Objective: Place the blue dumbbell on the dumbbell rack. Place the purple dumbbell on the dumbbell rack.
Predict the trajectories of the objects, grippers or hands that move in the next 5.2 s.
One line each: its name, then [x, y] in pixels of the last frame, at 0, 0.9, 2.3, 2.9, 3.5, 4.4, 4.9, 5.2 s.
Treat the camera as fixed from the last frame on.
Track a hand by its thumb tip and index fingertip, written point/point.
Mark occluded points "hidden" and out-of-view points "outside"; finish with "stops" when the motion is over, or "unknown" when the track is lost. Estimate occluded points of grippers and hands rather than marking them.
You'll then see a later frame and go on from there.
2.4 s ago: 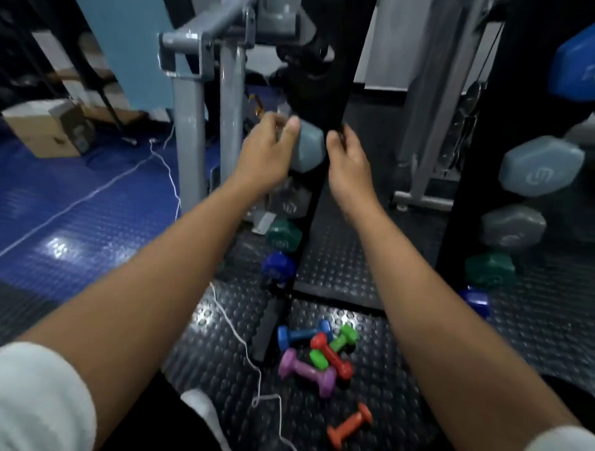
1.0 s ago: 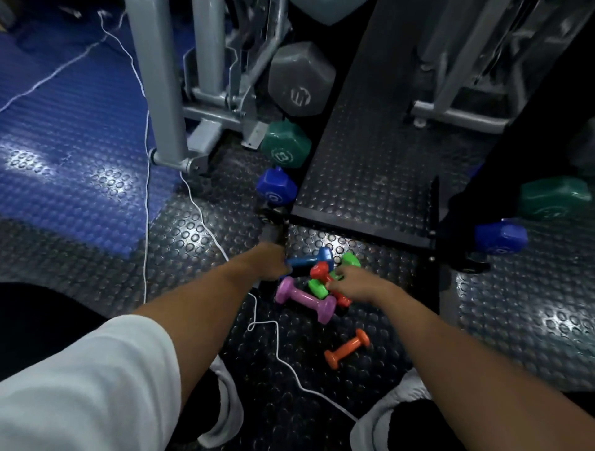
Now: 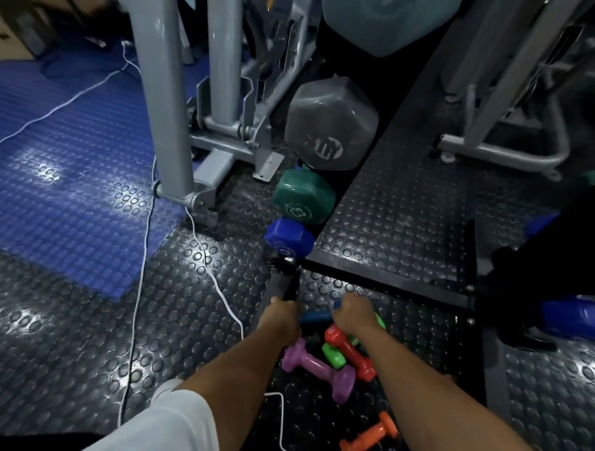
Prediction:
blue dumbbell: [316, 317] [316, 241] hidden hidden hidden hidden hidden hidden
purple dumbbell: [318, 369] [318, 369] [318, 369] [318, 369] [318, 369] [321, 369] [319, 321] [327, 252]
left hand: [293, 326]/[295, 310] [270, 285]/[248, 238] unknown
right hand: [333, 309]/[341, 309] [422, 193]/[445, 69] unknown

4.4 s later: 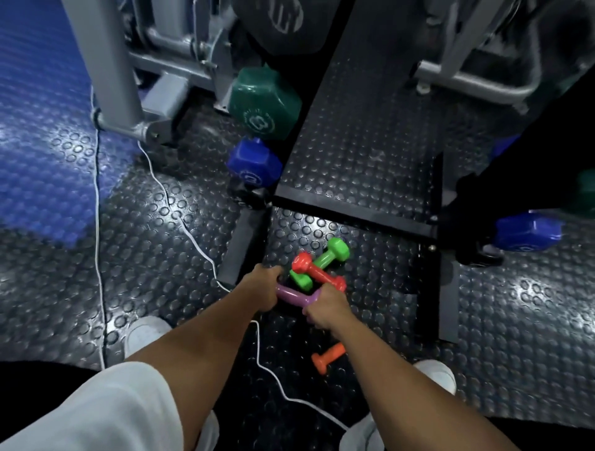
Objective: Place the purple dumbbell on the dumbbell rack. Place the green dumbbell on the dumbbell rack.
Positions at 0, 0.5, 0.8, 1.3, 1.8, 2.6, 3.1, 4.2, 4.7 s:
purple dumbbell: [294, 297] [287, 244] [284, 137] hidden hidden hidden hidden hidden hidden
left hand: [271, 294]/[276, 278] [252, 256]/[251, 227] [232, 196]/[219, 116] unknown
right hand: [304, 314]/[315, 302] [317, 259]/[318, 232] [331, 179]/[355, 89] unknown

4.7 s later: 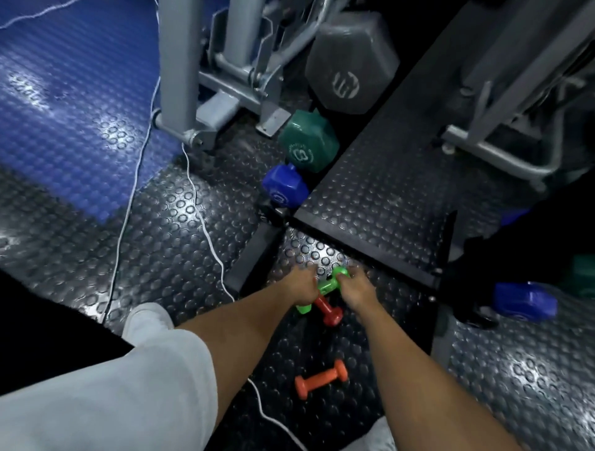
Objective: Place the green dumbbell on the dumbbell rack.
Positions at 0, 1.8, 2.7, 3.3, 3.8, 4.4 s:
bright green dumbbell: [324, 288] [393, 159] hidden hidden hidden hidden
left hand: [315, 289]/[313, 272] [367, 253]/[343, 239] unknown
right hand: [336, 272]/[347, 270] [481, 105]/[435, 124] unknown

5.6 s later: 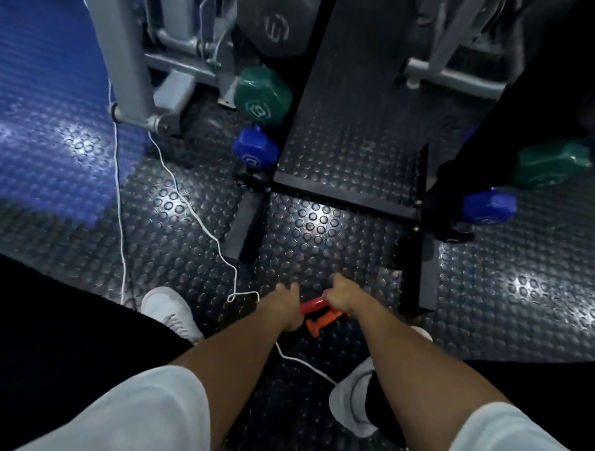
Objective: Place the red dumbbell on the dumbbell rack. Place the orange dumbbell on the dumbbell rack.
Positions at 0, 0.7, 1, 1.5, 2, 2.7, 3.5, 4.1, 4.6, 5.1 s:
red dumbbell: [313, 305] [314, 235] [334, 166] hidden hidden hidden hidden hidden hidden hidden
left hand: [301, 316]/[292, 286] [297, 253]/[293, 239] [309, 191]/[313, 171] unknown
right hand: [327, 295]/[332, 286] [339, 237]/[325, 218] [366, 173]/[352, 136] unknown

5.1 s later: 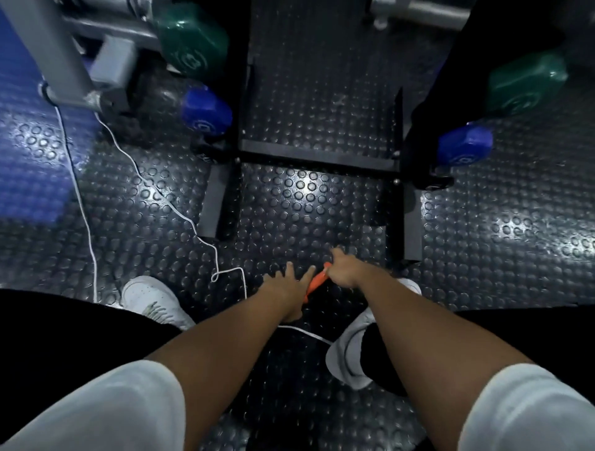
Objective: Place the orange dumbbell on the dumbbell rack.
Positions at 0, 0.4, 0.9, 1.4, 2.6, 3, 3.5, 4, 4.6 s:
orange dumbbell: [316, 282] [316, 281] [312, 241] outside hidden hidden hidden hidden hidden
left hand: [300, 310]/[311, 264] [304, 306]/[306, 278] [288, 264]/[297, 241] [300, 82]/outside unknown
right hand: [327, 266]/[332, 252] [321, 271]/[321, 264] [322, 229]/[318, 227] outside unknown

